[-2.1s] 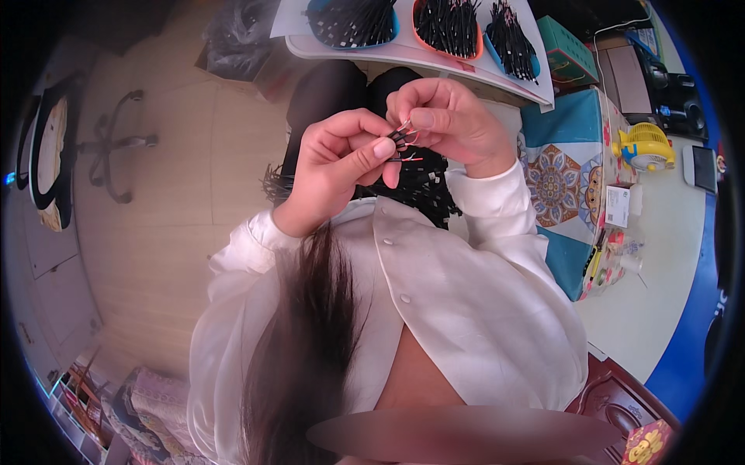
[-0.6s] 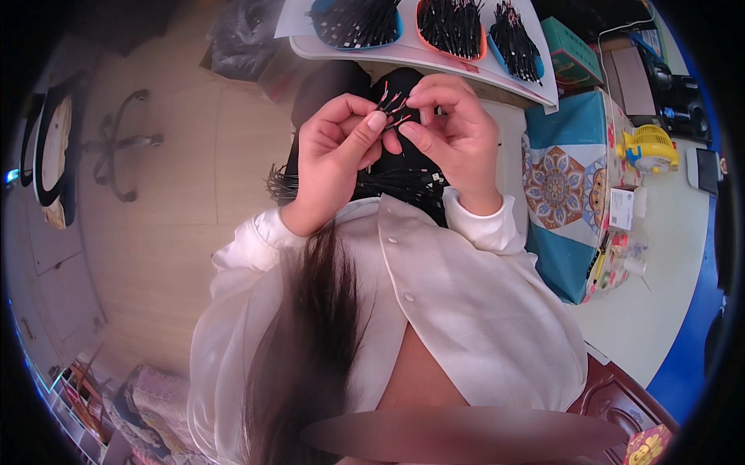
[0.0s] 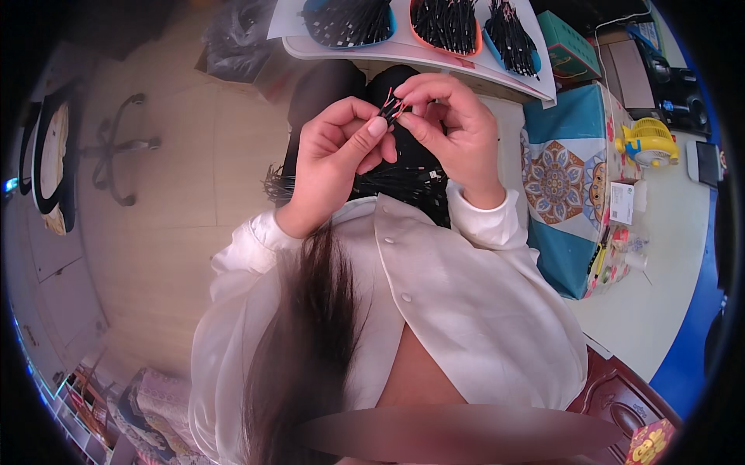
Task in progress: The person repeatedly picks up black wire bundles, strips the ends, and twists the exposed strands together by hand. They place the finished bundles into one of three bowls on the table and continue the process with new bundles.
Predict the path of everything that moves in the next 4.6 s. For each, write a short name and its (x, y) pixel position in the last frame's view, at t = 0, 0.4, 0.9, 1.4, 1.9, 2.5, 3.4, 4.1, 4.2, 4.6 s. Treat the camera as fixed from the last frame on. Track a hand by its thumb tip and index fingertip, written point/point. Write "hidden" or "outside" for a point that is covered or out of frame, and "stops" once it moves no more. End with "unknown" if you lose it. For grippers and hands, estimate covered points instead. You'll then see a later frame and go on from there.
black cable bundle with stripped ends: (389, 113) (399, 124) (402, 134) (400, 129) (395, 138) (391, 130) (386, 139) (379, 138) (373, 137) (381, 146)
left hand: (377, 119)/(387, 124) (389, 131)/(406, 127) (391, 136)/(408, 132) (393, 134)/(407, 141) (393, 141)/(406, 148) (389, 133)/(398, 144) (387, 139)/(400, 149) (374, 140)/(383, 150) (369, 141)/(378, 152) (378, 151)/(382, 162)
right hand: (403, 119)/(405, 98) (417, 108)/(405, 107) (409, 115)/(395, 117) (403, 113)/(391, 119) (397, 120)/(393, 118) (405, 115)/(416, 125) (383, 123)/(404, 135) (416, 81)/(412, 98) (446, 74)/(431, 70) (405, 150)/(393, 122)

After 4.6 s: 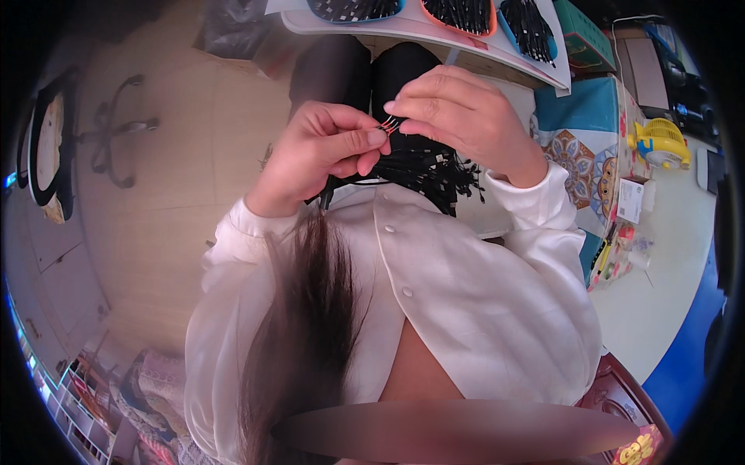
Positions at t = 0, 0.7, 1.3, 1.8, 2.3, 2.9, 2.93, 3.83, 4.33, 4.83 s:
black cable bundle with stripped ends: (385, 128) (403, 144) (398, 142) (384, 147) (362, 132) (374, 144) (374, 144) (389, 157) (387, 134) (444, 1)
left hand: (381, 134)/(386, 146) (392, 151)/(395, 144) (386, 152)/(390, 144) (378, 152)/(390, 156) (353, 128)/(363, 121) (357, 142)/(373, 138) (359, 143)/(375, 138) (381, 153)/(392, 151) (381, 133)/(389, 129) outside/(441, 1)
right hand: (411, 133)/(399, 103) (414, 152)/(411, 149) (423, 148)/(421, 132) (408, 155)/(399, 125) (432, 105)/(436, 90) (405, 148)/(402, 135) (405, 147)/(403, 136) (408, 158)/(412, 146) (427, 133)/(411, 144) (473, 40)/(494, 11)

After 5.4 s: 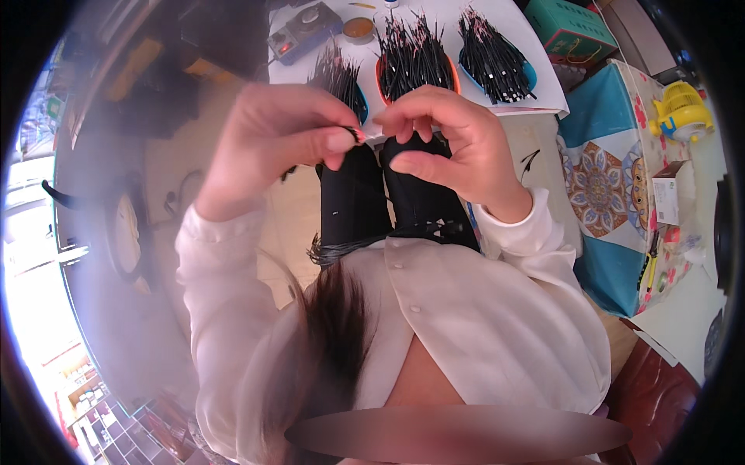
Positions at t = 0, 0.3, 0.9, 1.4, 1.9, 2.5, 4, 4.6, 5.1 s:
black cable bundle with stripped ends: (353, 136) (337, 31) (289, 82) (292, 80) (275, 81) (270, 93) (571, 182) (509, 155) hidden
left hand: (343, 134)/(348, 129) (336, 32)/(334, 21) (341, 31)/(346, 28) (345, 35)/(351, 31) (308, 16)/(310, 12) (289, 28)/(288, 25) (533, 115)/(535, 67) (329, 195)/(337, 187) (335, 84)/(326, 84)
right hand: (399, 148)/(396, 132) (394, 160)/(394, 155) (399, 170)/(401, 164) (401, 170)/(403, 165) (402, 170)/(402, 164) (398, 168)/(400, 163) (558, 193)/(540, 169) (498, 163)/(505, 168) (442, 102)/(450, 105)

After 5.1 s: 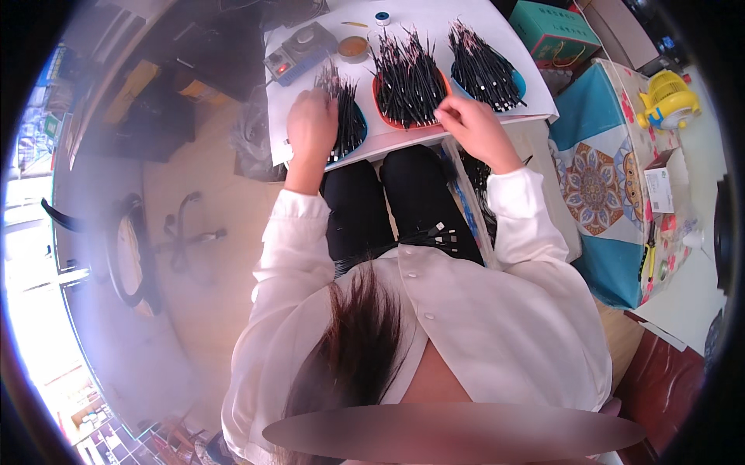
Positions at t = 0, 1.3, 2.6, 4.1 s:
black cable bundle with stripped ends: hidden (371, 129) (379, 132) (266, 308)
large bunch of long black USB cables: (393, 245) (393, 245) (393, 245) (370, 252)
left hand: (333, 103)/(324, 104) (364, 84)/(379, 87) (370, 107)/(387, 105) (242, 299)/(247, 290)
right hand: (438, 115)/(445, 118) (424, 73)/(436, 77) (481, 82)/(483, 84) (393, 264)/(397, 248)

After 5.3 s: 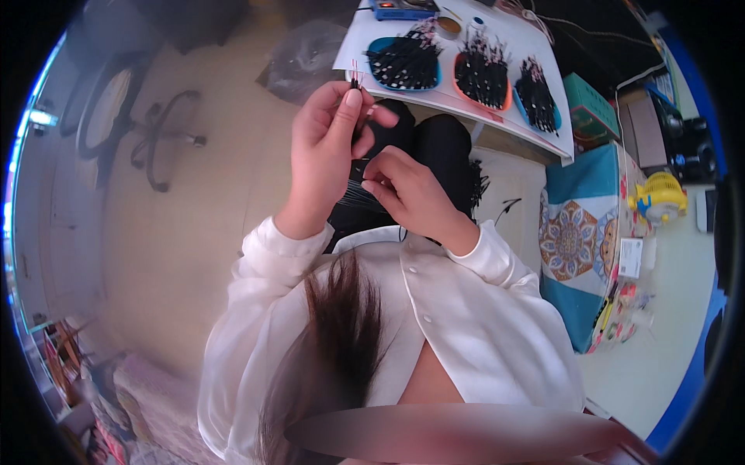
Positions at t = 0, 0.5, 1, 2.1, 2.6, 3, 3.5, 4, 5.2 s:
black cable bundle with stripped ends: (355, 102) (418, 110) (434, 121) (441, 132) (439, 137) (434, 139) (430, 140) (433, 146) (432, 166)
left hand: (351, 92)/(367, 99) (415, 112)/(420, 114) (428, 121)/(434, 137) (437, 133)/(444, 144) (433, 139)/(441, 147) (429, 143)/(436, 145) (420, 143)/(435, 144) (422, 148)/(436, 150) (420, 164)/(431, 168)
right hand: (368, 187)/(374, 176) (429, 125)/(433, 116) (456, 130)/(457, 126) (451, 137)/(453, 136) (455, 139)/(451, 136) (446, 141)/(446, 136) (454, 142)/(448, 138) (453, 142)/(446, 137) (446, 160)/(443, 151)

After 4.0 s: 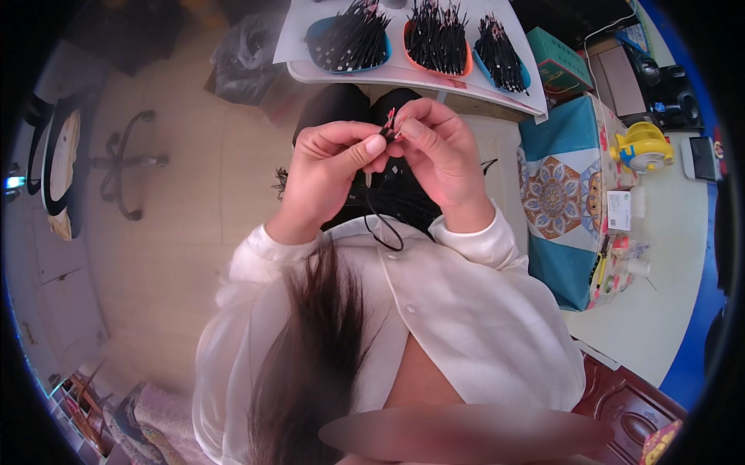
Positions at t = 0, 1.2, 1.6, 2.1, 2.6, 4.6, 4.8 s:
black cable bundle with stripped ends: (387, 134) (388, 158) (388, 165) (392, 163) (382, 147) (399, 160) (398, 167)
left hand: (374, 138)/(391, 137) (373, 159)/(387, 160) (376, 162)/(387, 173) (382, 167)/(397, 167) (369, 155)/(388, 152) (395, 162)/(409, 171) (394, 171)/(403, 176)
right hand: (408, 126)/(400, 121) (403, 149)/(398, 139) (401, 155)/(398, 149) (404, 153)/(400, 147) (403, 146)/(401, 141) (399, 143)/(392, 139) (397, 145)/(391, 139)

